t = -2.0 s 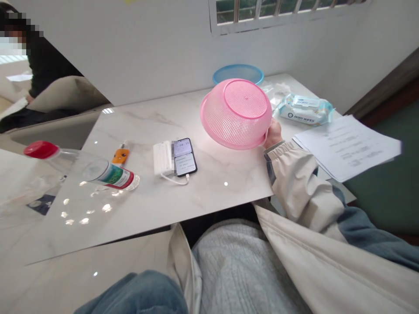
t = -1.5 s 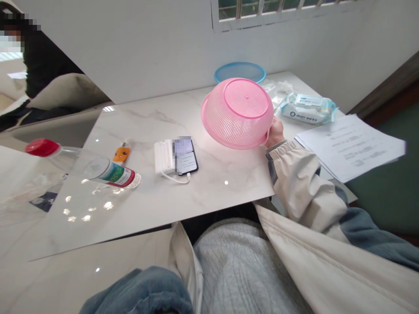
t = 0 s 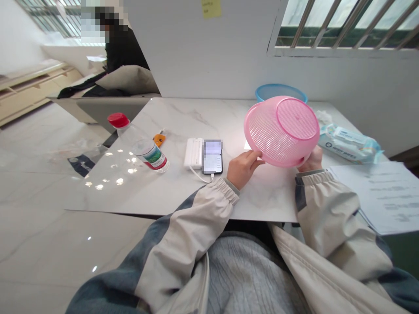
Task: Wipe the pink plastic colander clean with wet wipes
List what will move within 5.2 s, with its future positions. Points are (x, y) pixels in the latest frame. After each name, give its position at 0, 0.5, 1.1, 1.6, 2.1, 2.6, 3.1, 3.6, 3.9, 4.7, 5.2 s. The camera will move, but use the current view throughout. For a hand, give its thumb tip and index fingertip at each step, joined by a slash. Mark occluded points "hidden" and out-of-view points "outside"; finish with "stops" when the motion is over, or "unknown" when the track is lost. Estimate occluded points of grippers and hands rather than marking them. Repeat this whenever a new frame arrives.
pink plastic colander: (282, 131) (280, 132) (275, 137) (273, 137) (273, 139) (272, 140) (270, 144) (271, 143) (274, 138) (274, 137) (270, 135)
left hand: (263, 160)/(260, 158) (264, 160)/(259, 160) (266, 164)/(263, 167) (265, 165)/(260, 167) (264, 166)/(258, 167) (262, 166)/(258, 166) (261, 167)/(258, 167) (263, 168)/(259, 169) (262, 163)/(257, 158) (262, 162)/(259, 166) (266, 164)/(264, 168)
right hand: (307, 138)/(309, 125) (306, 137)/(307, 127) (301, 137)/(301, 129) (301, 138)/(301, 127) (304, 135)/(301, 127) (303, 135)/(301, 132) (297, 141)/(297, 139) (298, 139)/(299, 136) (300, 139)/(300, 134) (301, 137)/(300, 132) (293, 139)/(296, 135)

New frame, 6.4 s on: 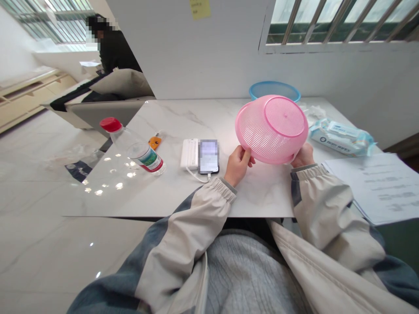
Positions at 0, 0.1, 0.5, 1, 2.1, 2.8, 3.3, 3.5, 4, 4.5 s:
left hand: (252, 146)/(250, 154) (251, 145)/(249, 155) (250, 145)/(248, 155) (248, 145)/(247, 155) (243, 142)/(247, 149) (239, 142)/(246, 151) (240, 145)/(245, 151) (240, 144)/(244, 153) (240, 144)/(244, 153) (246, 148)/(248, 153)

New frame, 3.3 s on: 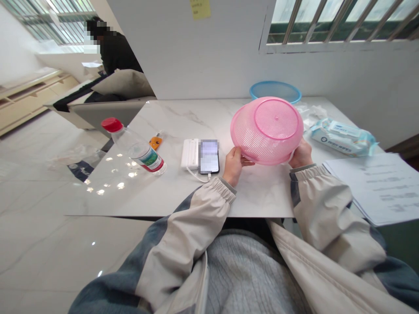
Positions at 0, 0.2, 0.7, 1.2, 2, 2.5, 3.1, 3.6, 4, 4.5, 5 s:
pink plastic colander: (266, 131) (266, 130) (267, 129) (268, 132) (268, 131) (266, 135) (266, 134) (275, 135) (279, 134) (273, 133) (273, 132)
left hand: (240, 145)/(245, 151) (240, 144)/(244, 153) (240, 144)/(244, 153) (246, 148)/(248, 153) (255, 151)/(252, 152) (273, 176)/(276, 165) (244, 142)/(246, 145) (249, 143)/(255, 151) (258, 155)/(266, 158) (270, 167)/(274, 168) (245, 142)/(250, 147)
right hand: (291, 135)/(293, 131) (290, 134)/(292, 132) (290, 136)/(292, 134) (293, 132)/(294, 132) (299, 130)/(293, 126) (293, 132)/(292, 127) (290, 134)/(295, 135) unknown

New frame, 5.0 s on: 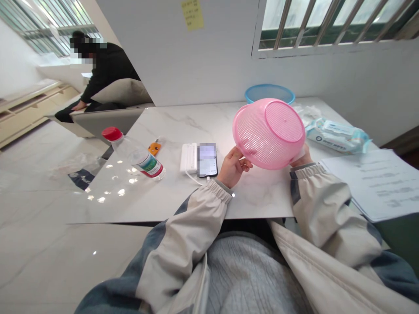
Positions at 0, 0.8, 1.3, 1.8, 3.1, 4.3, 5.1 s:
left hand: (241, 145)/(247, 149) (268, 171)/(264, 173) (244, 146)/(251, 152) (239, 146)/(245, 151) (255, 155)/(258, 153) (246, 149)/(251, 151) (241, 148)/(242, 147)

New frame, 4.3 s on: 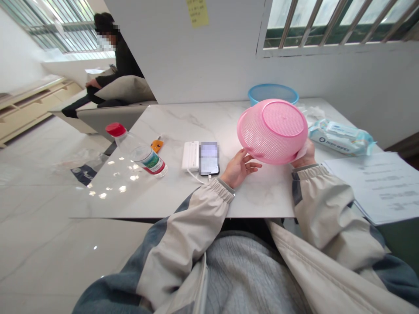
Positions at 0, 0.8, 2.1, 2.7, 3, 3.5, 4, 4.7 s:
left hand: (248, 148)/(253, 151) (243, 148)/(244, 146) (242, 147)/(245, 148) (255, 155)/(254, 153) (252, 154)/(252, 151) (244, 148)/(248, 150) (241, 147)/(247, 152) (244, 147)/(249, 151)
right hand: (301, 133)/(295, 128) (299, 133)/(295, 127) (298, 131)/(296, 124) (298, 132)/(295, 124) (297, 134)/(296, 123) stops

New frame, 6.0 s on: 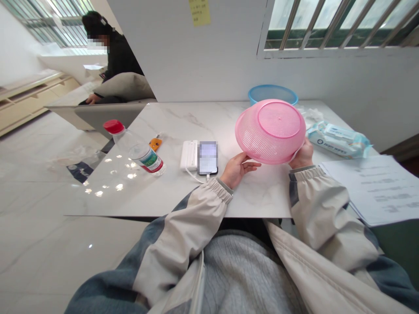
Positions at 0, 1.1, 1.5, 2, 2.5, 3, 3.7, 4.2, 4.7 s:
left hand: (249, 151)/(255, 154) (253, 154)/(253, 153) (244, 149)/(247, 150) (251, 154)/(249, 149) (253, 156)/(250, 150) (256, 159)/(253, 153) (244, 148)/(245, 149) (249, 150)/(250, 150) (252, 155)/(253, 154)

